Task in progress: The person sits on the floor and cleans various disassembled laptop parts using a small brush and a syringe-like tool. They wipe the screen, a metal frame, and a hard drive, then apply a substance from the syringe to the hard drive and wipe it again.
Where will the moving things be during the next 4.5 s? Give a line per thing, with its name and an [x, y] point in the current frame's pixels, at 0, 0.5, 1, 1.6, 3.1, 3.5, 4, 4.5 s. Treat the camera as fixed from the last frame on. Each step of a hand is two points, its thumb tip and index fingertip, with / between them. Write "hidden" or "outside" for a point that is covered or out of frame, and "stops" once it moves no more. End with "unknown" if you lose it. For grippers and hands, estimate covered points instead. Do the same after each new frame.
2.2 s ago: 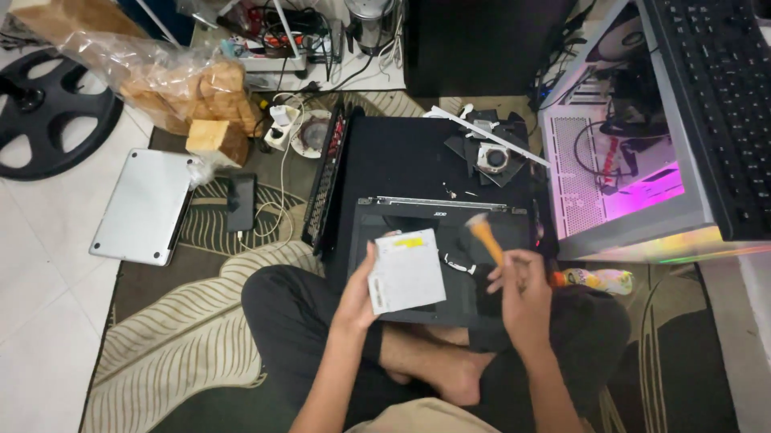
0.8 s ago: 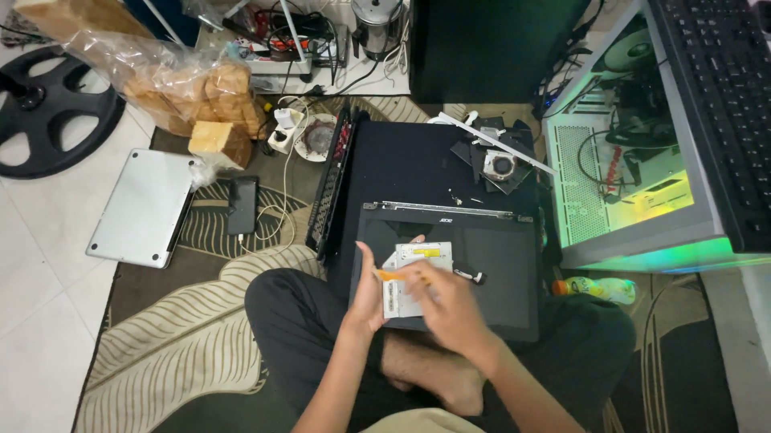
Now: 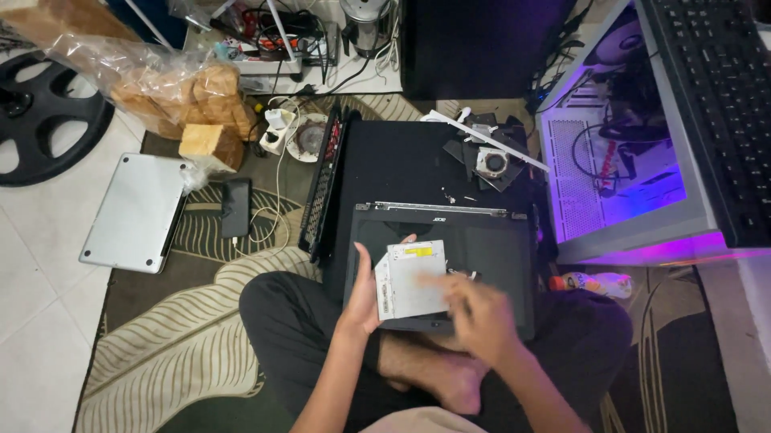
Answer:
silver slim optical drive: [410, 279] [406, 279] [416, 275] [398, 266] [438, 307] [447, 304] [408, 320] [402, 316]
small orange-handled brush: [436, 280] [433, 316] [481, 290] [433, 333] [480, 265] [489, 287] [420, 323] [452, 299]
left hand: [357, 242]/[415, 236] [351, 248]/[400, 232] [355, 249]/[399, 226] [345, 262]/[371, 234] [382, 276]/[427, 273] [418, 278]/[402, 271] [387, 270]/[438, 275] [380, 263]/[431, 253]
right hand: [457, 296]/[445, 293] [455, 320]/[437, 318] [499, 299]/[481, 284] [461, 341]/[452, 357] [506, 291]/[493, 305] [508, 296]/[484, 279] [441, 332]/[419, 329] [475, 301]/[449, 298]

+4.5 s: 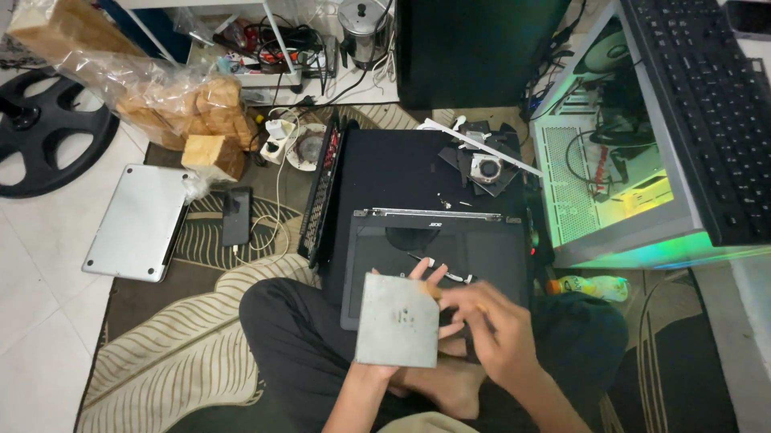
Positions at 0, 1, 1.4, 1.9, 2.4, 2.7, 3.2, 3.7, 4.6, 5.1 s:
silver slim optical drive: [399, 320] [383, 313] [382, 308] [372, 314] [365, 336] [381, 335] [393, 297] [448, 264] stops
small orange-handled brush: [438, 293] [459, 330] [424, 362] [454, 304] [494, 247] [483, 240] [473, 233] stops
black and white screwdriver: [449, 273] [449, 273] [449, 273] [449, 273] [449, 273] [449, 273] [442, 236] [521, 256] [447, 174] [427, 174]
left hand: [377, 268]/[427, 258] [373, 277]/[382, 261] [363, 278]/[375, 273] [357, 277]/[365, 267] [327, 308]/[371, 290] [337, 303]/[382, 289] [390, 305]/[377, 274] [441, 270]/[445, 259] stops
right hand: [468, 302]/[443, 300] [481, 322]/[457, 331] [445, 361]/[419, 362] [488, 308]/[465, 307] [500, 280]/[498, 259] [481, 273]/[487, 255] [484, 267]/[488, 254] [597, 315]/[586, 289] [486, 247]/[558, 217] [477, 244]/[526, 214]

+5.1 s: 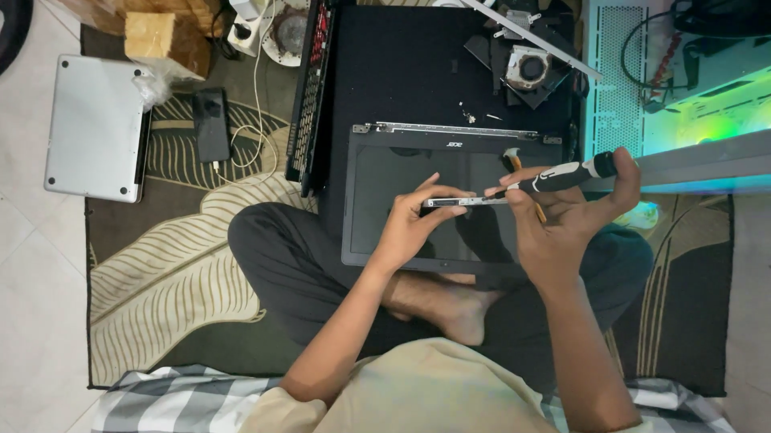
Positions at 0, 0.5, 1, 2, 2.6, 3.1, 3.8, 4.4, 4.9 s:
black and white screwdriver: [564, 176] [512, 192] [515, 192] [513, 191] [524, 188] stops
right hand: [512, 185]/[596, 153] [489, 205]/[542, 165] [494, 199]/[545, 158] [492, 203]/[538, 172] [499, 200]/[548, 156] [498, 200]/[548, 158] [495, 204]/[554, 164] [505, 200]/[563, 151] [497, 208]/[566, 155]

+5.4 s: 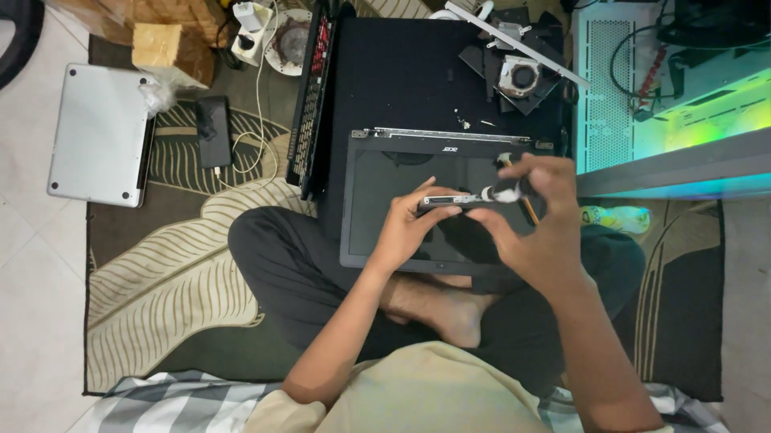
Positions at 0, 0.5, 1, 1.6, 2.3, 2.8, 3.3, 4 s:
black and white screwdriver: [507, 190] [511, 188] [561, 167] [503, 148] [486, 148] [484, 150] [483, 135] [412, 23]
small metal bracket: hidden hidden [480, 189] [454, 156] [454, 161] [457, 170] [451, 162] [393, 44]
right hand: [478, 209]/[538, 158] [483, 204]/[549, 159] [516, 182]/[618, 149] [472, 153]/[478, 146] [462, 160]/[465, 150] [464, 162]/[466, 154] [459, 143]/[462, 143] [395, 35]/[404, 23]

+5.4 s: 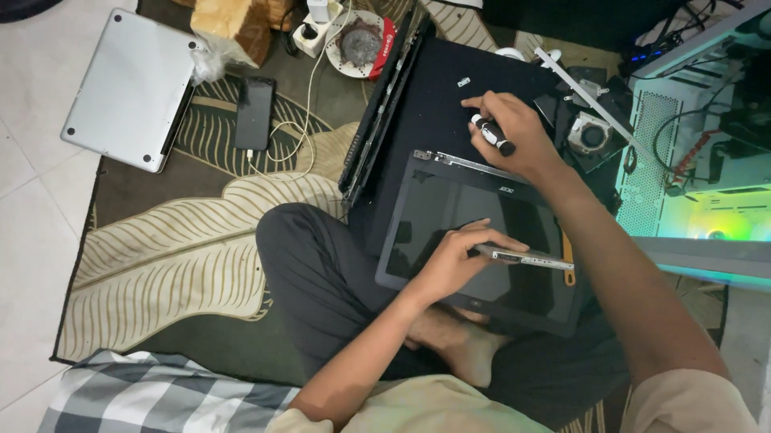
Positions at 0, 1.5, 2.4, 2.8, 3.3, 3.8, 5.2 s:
silver slim optical drive: [525, 257] [500, 234] [491, 250] [483, 253] [490, 252] stops
black and white screwdriver: [492, 132] [540, 264] [592, 268] [587, 248] [590, 218] [564, 216] [550, 222]
left hand: [511, 259]/[524, 250] [501, 229]/[494, 202] [490, 245]/[475, 221] [479, 252]/[454, 208] [505, 260]/[506, 204] [510, 251]/[501, 203] [509, 253]/[500, 207]
right hand: [466, 125]/[478, 122] [532, 286]/[543, 291] [568, 282]/[568, 287] [558, 251]/[641, 241] [566, 221]/[652, 211] [544, 221]/[607, 206] [529, 225]/[569, 212]

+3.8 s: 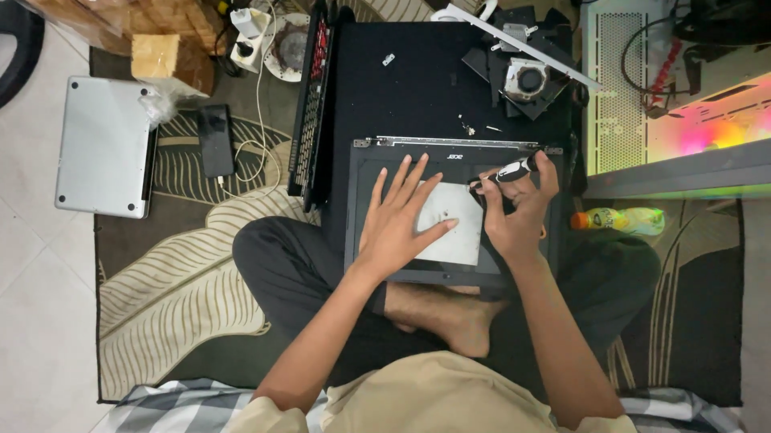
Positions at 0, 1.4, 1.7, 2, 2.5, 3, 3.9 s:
black and white screwdriver: [510, 172] [494, 182] [487, 185] [493, 181] stops
right hand: [494, 182]/[547, 153] [477, 189]/[506, 168] [469, 190]/[505, 168] [468, 193]/[507, 166] [478, 192]/[516, 165] stops

